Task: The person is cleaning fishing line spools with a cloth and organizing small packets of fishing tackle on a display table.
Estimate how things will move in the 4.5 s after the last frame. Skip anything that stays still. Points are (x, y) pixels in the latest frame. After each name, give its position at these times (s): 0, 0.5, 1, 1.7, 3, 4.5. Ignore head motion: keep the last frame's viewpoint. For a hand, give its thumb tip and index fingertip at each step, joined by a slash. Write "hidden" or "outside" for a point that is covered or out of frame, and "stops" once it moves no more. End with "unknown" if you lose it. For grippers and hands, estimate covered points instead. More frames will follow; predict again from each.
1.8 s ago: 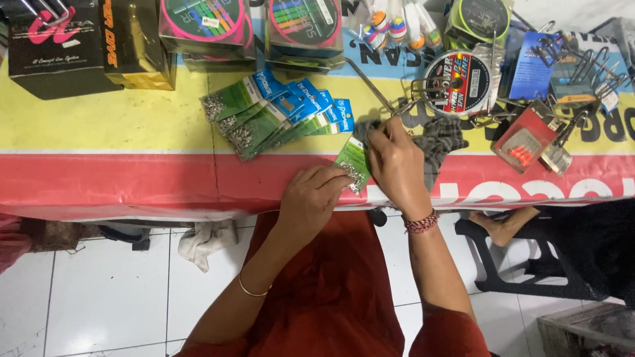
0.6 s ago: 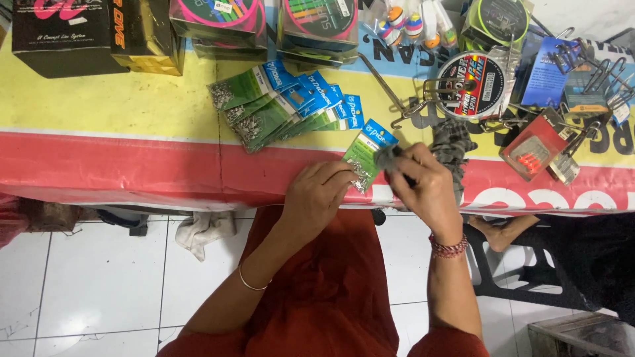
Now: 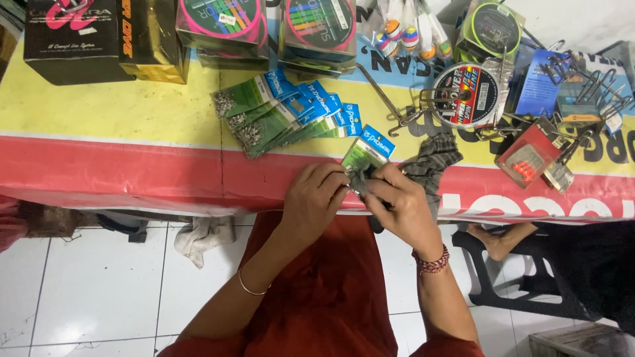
gray checked cloth: (427, 167) (432, 160) (426, 162) (441, 160) (452, 165) (420, 173)
green and blue swivel packet: (365, 158) (362, 158) (363, 154) (360, 161) (367, 162) (346, 174)
left hand: (347, 186)/(348, 181) (347, 185)/(346, 185) (346, 183)/(345, 185) (347, 183)/(349, 180) (353, 188)/(347, 183) (332, 175)/(327, 167)
right hand: (363, 188)/(364, 195) (373, 167)/(372, 170) (353, 171)/(353, 180) (380, 140)/(379, 144) (401, 161)/(401, 165) (351, 174)/(353, 174)

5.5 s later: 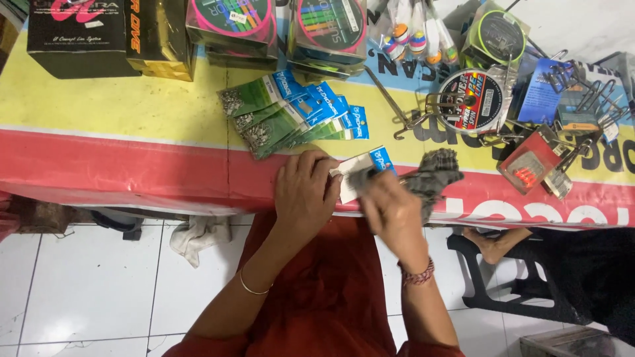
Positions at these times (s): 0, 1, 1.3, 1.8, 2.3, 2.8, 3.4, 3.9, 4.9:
gray checked cloth: (427, 178) (448, 176) (449, 177) (471, 177) (452, 179) (451, 176) (464, 183) stops
green and blue swivel packet: (359, 175) (360, 177) (361, 177) (368, 175) (389, 110) (415, 80) (402, 79) stops
left hand: (337, 176)/(336, 167) (339, 177)/(341, 169) (340, 179)/(341, 170) (353, 187)/(348, 169) (380, 130)/(380, 105) (402, 101)/(411, 88) (404, 181)/(405, 174) (400, 178)/(404, 175) (400, 172)/(400, 170)
right hand: (359, 192)/(359, 195) (386, 160)/(390, 165) (383, 178)/(386, 181) (407, 172)/(409, 176) (432, 169)/(433, 171) (437, 168)/(439, 170) (406, 185)/(400, 185) (403, 183)/(398, 187) (396, 184)/(397, 187)

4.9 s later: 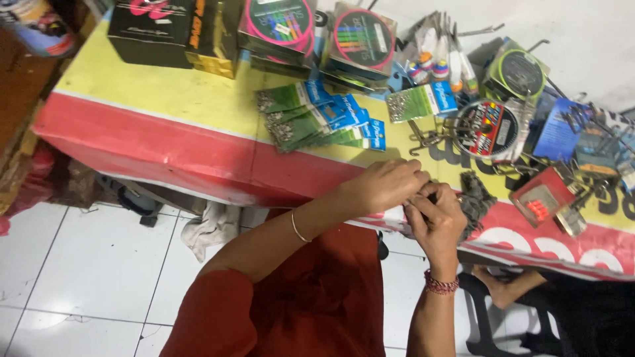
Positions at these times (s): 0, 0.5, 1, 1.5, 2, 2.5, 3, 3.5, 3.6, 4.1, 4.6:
gray checked cloth: (468, 201) (454, 198) (456, 201) (460, 198) (455, 197) (446, 195) (456, 196) (456, 197) (445, 198) (448, 199) (459, 197)
green and blue swivel packet: (291, 96) (299, 96) (315, 92) (376, 188) (373, 187) (367, 188) (375, 185) (375, 184) (372, 182) (377, 180) (380, 180)
left hand: (410, 188)/(411, 185) (293, 101)/(280, 84) (300, 94)/(297, 91) (368, 182)/(371, 163) (364, 190)/(366, 175) (363, 191)/(362, 173) (368, 197)/(362, 179) (366, 215)/(365, 177) (367, 216)/(366, 169) (366, 215)/(368, 160) (365, 213)/(369, 165)
right hand: (405, 197)/(406, 201) (413, 192)/(412, 190) (416, 190)/(416, 190) (430, 185)/(430, 191) (396, 174)/(395, 174) (374, 183)/(376, 184) (395, 169)/(394, 172) (396, 173)/(398, 171) (373, 182)/(372, 183) (387, 196)/(385, 196) (418, 183)/(421, 184)

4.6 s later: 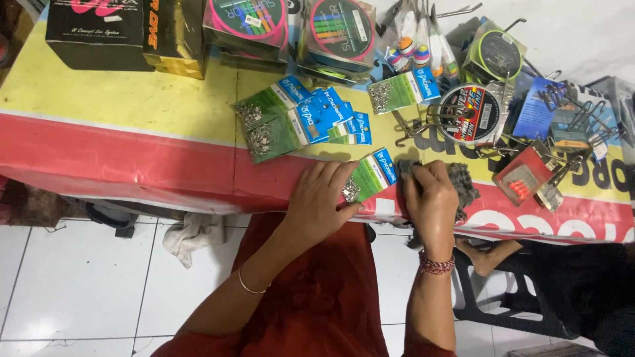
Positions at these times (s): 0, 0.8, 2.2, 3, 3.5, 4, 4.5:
gray checked cloth: (449, 186) (449, 183) (420, 186) (435, 188) (447, 183) (453, 182) (443, 179)
green and blue swivel packet: (369, 177) (370, 174) (371, 170) (373, 173) (371, 176) (375, 175) (383, 187)
left hand: (356, 210)/(357, 162) (357, 208)/(358, 162) (359, 205)/(357, 154) (365, 210)/(360, 169) (366, 206)/(358, 171) (365, 207)/(359, 171) (360, 211)/(366, 190)
right hand: (406, 175)/(409, 175) (400, 156)/(400, 156) (351, 193)/(347, 189) (376, 199)/(372, 199) (379, 169)/(377, 169) (396, 163)/(396, 158) (416, 157)/(417, 153)

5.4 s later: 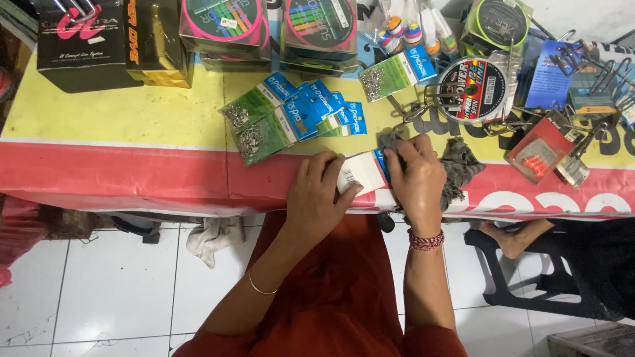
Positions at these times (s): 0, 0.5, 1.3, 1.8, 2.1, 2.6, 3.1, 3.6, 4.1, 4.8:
gray checked cloth: (446, 167) (450, 168) (451, 172) (448, 171) (444, 172) (435, 172) (419, 170) (426, 170) (437, 170) (446, 179)
left hand: (361, 185)/(341, 159) (359, 187)/(343, 159) (359, 187)/(344, 159) (359, 188)/(343, 160) (361, 188)/(344, 161) (355, 195)/(338, 159) (347, 196)/(334, 148) (353, 193)/(336, 146) (352, 196)/(339, 161) (351, 194)/(339, 162)
right hand: (388, 151)/(393, 152) (391, 148)/(392, 148) (381, 184)/(383, 182) (369, 177)/(372, 177) (365, 162)/(368, 161) (359, 161)/(362, 160) (335, 170)/(335, 173) (350, 170)/(350, 170) (370, 175)/(372, 174) (394, 173)/(399, 171)

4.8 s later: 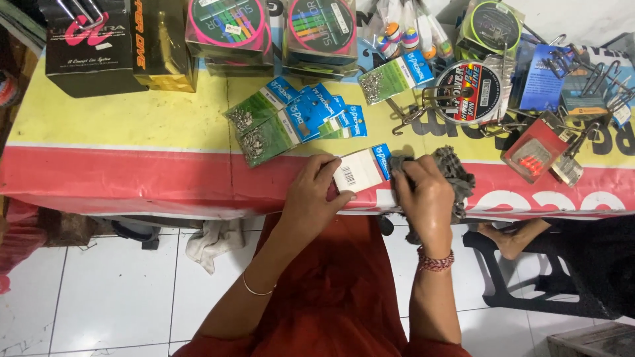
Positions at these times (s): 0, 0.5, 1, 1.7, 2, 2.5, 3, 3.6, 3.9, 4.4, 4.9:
gray checked cloth: (444, 178) (444, 182) (443, 183) (463, 181) (467, 178) (470, 176) (469, 178) (461, 176) (461, 177) (456, 180) (461, 180)
green and blue swivel packet: (361, 170) (361, 169) (360, 171) (364, 170) (366, 170) (410, 72) (390, 82) stops
green and blue swivel packet: (260, 104) (260, 104) (260, 104) (260, 104) (260, 104) (260, 104) (260, 104) (260, 104) (260, 104) (258, 104) (267, 119)
left hand: (352, 195)/(340, 163) (352, 196)/(340, 163) (352, 196)/(339, 164) (355, 198)/(345, 159) (361, 198)/(348, 161) (406, 98)/(394, 69) (514, 334)/(540, 312) (504, 320)/(514, 312) (429, 245)/(442, 244) (261, 119)/(245, 93) (278, 143)/(258, 101)
right hand: (394, 173)/(399, 171) (390, 170)/(394, 169) (375, 160)/(382, 161) (414, 159)/(418, 158) stops

